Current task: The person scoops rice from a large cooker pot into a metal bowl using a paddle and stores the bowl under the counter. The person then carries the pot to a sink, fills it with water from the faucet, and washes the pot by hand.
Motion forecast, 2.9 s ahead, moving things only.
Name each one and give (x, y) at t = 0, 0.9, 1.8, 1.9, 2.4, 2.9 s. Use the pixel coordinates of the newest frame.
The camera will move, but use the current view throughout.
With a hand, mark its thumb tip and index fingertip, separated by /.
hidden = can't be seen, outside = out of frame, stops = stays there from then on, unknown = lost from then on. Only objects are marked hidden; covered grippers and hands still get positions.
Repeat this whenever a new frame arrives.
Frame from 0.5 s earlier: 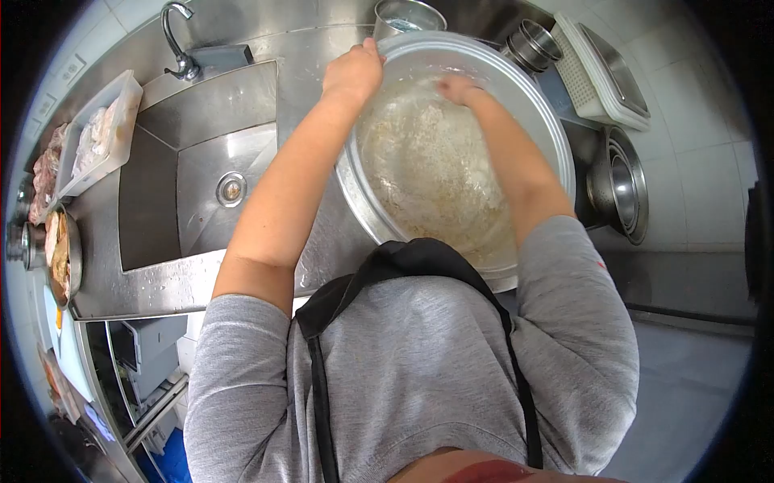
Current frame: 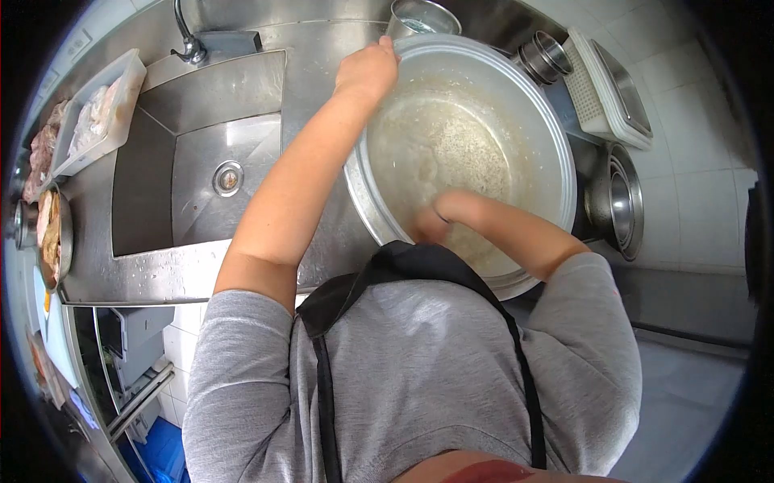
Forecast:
small metal container: (422, 19) (422, 19) (377, 17) (363, 15) (342, 14) (370, 6)
left hand: (396, 56)/(381, 51) (403, 23)/(398, 20) (356, 28)/(345, 23) (341, 27)/(331, 22) (301, 29)/(303, 13) (407, 205)/(413, 186)
right hand: (430, 252)/(425, 246) (485, 150)/(487, 144) (475, 162)/(478, 157) (474, 162)/(476, 156) (490, 151)/(492, 148) (517, 134)/(520, 132)

